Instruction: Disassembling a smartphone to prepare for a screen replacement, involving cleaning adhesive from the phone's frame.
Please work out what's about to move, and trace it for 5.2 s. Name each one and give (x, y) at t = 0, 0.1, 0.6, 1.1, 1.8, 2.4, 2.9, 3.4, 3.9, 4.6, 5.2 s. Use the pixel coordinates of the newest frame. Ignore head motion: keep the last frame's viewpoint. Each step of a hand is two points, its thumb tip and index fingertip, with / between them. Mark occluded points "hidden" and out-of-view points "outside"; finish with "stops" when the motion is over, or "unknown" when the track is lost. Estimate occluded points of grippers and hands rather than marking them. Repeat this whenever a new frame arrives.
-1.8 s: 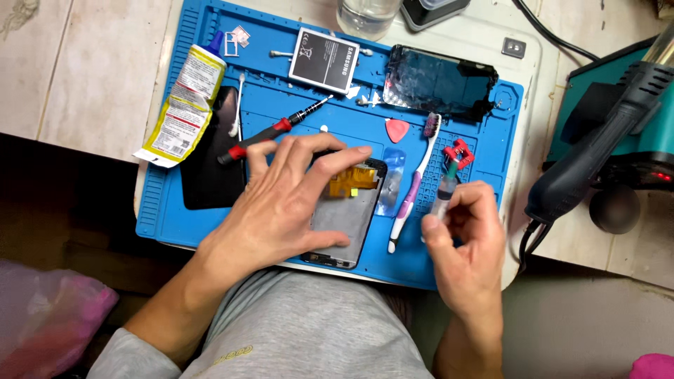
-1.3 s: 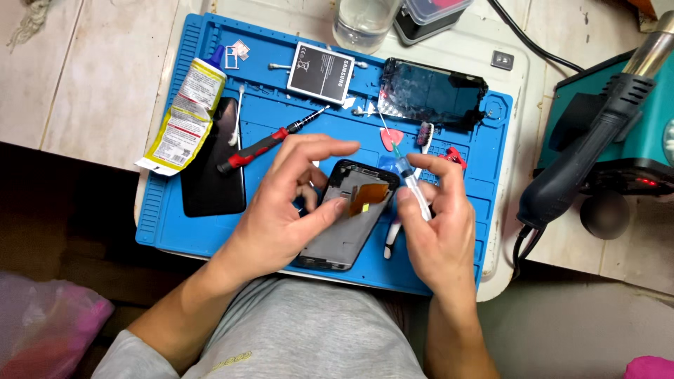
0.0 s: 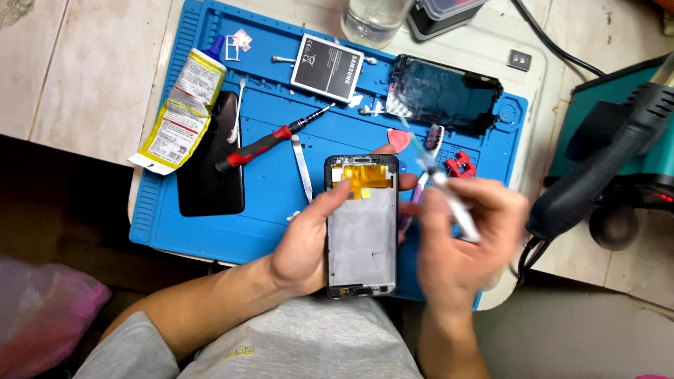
phone frame with orange flex cable: (361, 225) (354, 223) (345, 219) stops
syringe with green needle: (442, 187) (466, 194) (457, 227) (457, 228) (456, 229) (456, 230) (457, 229) (458, 232) (458, 236) (454, 219) (447, 226)
left hand: (352, 179)/(404, 176) (339, 171)/(385, 154) (311, 158)/(381, 147) stops
right hand: (435, 191)/(460, 186) (468, 198)/(489, 196) (470, 227)/(502, 246) (463, 221)/(496, 245) (464, 222)/(494, 246) (467, 224)/(495, 248) (469, 225)/(497, 247) (470, 227)/(501, 251) (471, 229)/(500, 254) (466, 222)/(492, 232) (452, 225)/(483, 240)

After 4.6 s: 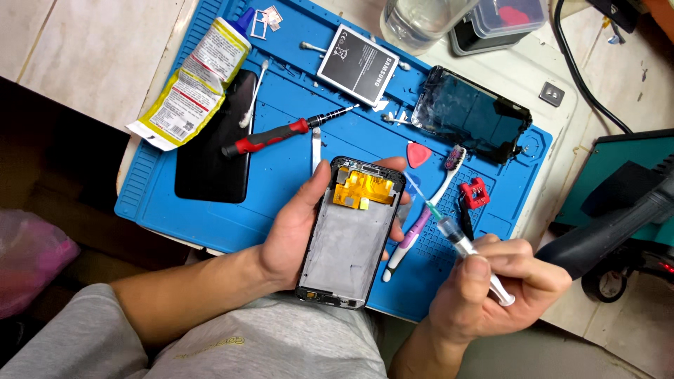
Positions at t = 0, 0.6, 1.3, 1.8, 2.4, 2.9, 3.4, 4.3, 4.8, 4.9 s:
phone frame with orange flex cable: (351, 233) (352, 233) (353, 233) (353, 232) (300, 227) (292, 228) (306, 253) (312, 258) (330, 233) (329, 231)
syringe with green needle: (465, 248) (458, 253) (457, 250) (469, 243) (411, 197) (387, 165) (387, 173) (389, 186) stops
silver metal tweezers: (316, 153) (316, 153) (316, 153) (316, 153) (316, 153) (316, 153) (316, 153) (360, 147) (419, 219) (426, 210)
left hand: (326, 161)/(403, 162) (327, 162)/(404, 163) (328, 162)/(405, 163) (326, 161)/(404, 162) (250, 156)/(344, 153) (245, 153)/(335, 153) (265, 174)/(359, 170) (275, 182)/(363, 177) (303, 162)/(373, 157) (300, 159)/(371, 155)
right hand: (481, 255)/(503, 269) (465, 256)/(492, 275) (469, 258)/(497, 276) (479, 255)/(507, 270) (396, 217)/(424, 216) (340, 210)/(363, 196) (353, 170)/(360, 176) (360, 168)/(383, 163) (422, 234)/(433, 221) (431, 236)/(445, 204)

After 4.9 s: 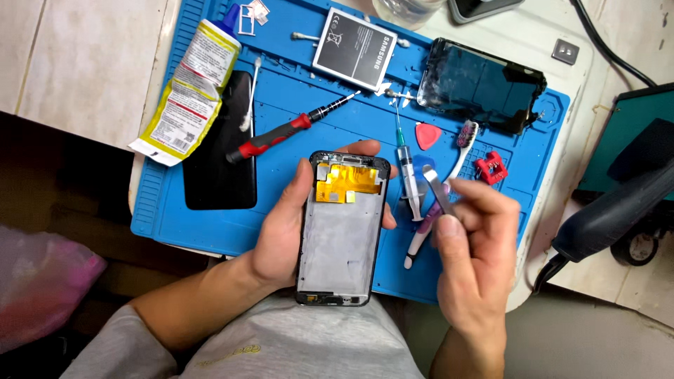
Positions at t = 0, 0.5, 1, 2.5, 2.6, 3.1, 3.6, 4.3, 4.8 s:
silver metal tweezers: (441, 198) (542, 267) (449, 263) (410, 283) (415, 290) (411, 288) (413, 302) (412, 291) (421, 252)
left hand: (305, 159)/(377, 144) (303, 156)/(373, 141) (303, 157)/(372, 142) (292, 160)/(364, 141) (294, 161)/(364, 142) (294, 159)/(365, 140) (294, 159)/(365, 140) (294, 159)/(365, 142) (311, 168)/(378, 155)
right hand: (448, 221)/(460, 186) (544, 263)/(460, 242) (411, 255)/(436, 241) (380, 259)/(412, 271) (382, 266)/(415, 278) (380, 261)/(412, 278) (381, 279)/(412, 295) (380, 266)/(411, 281) (396, 223)/(422, 238)

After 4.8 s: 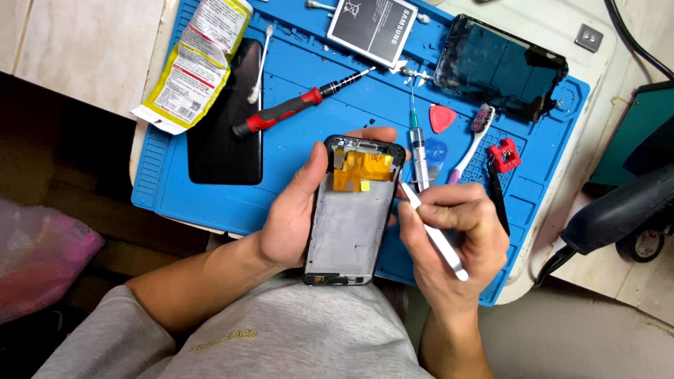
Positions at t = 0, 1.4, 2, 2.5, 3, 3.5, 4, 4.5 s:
phone frame with orange flex cable: (354, 211) (350, 221) (352, 222) (349, 222) (349, 222) (350, 223) (346, 231) (356, 223)
silver metal tweezers: (434, 233) (450, 221) (449, 223) (445, 222) (446, 225) (448, 235) (455, 229) (472, 206)
left hand: (322, 143)/(391, 134) (325, 150)/(396, 150) (326, 153)/(397, 153) (323, 152)/(392, 149) (321, 150)/(391, 148) (322, 150)/(393, 149) (329, 143)/(403, 154) (331, 140)/(399, 148)
right hand: (406, 205)/(433, 221) (429, 197)/(440, 208) (431, 202)/(442, 214) (426, 207)/(443, 208) (419, 205)/(443, 203) (418, 217)/(448, 217) (429, 220)/(450, 215) (511, 220)/(470, 198)

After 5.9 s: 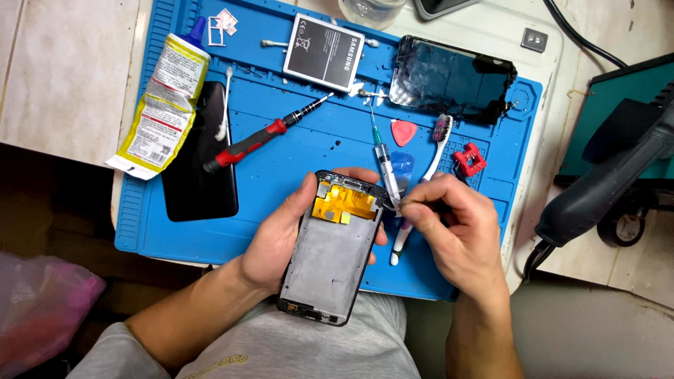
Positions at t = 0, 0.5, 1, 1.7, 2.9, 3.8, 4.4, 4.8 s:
silver metal tweezers: (434, 211) (434, 208) (439, 211) (430, 207) (418, 209) stops
left hand: (312, 173)/(373, 181) (316, 176)/(376, 184) (313, 174)/(375, 185) (307, 176)/(368, 180) (310, 182)/(370, 185) (309, 189)/(371, 187) stops
right hand: (406, 205)/(408, 208) (408, 200)/(410, 205) (412, 202)/(413, 208) (402, 200)/(409, 206) (389, 196)/(397, 207) stops

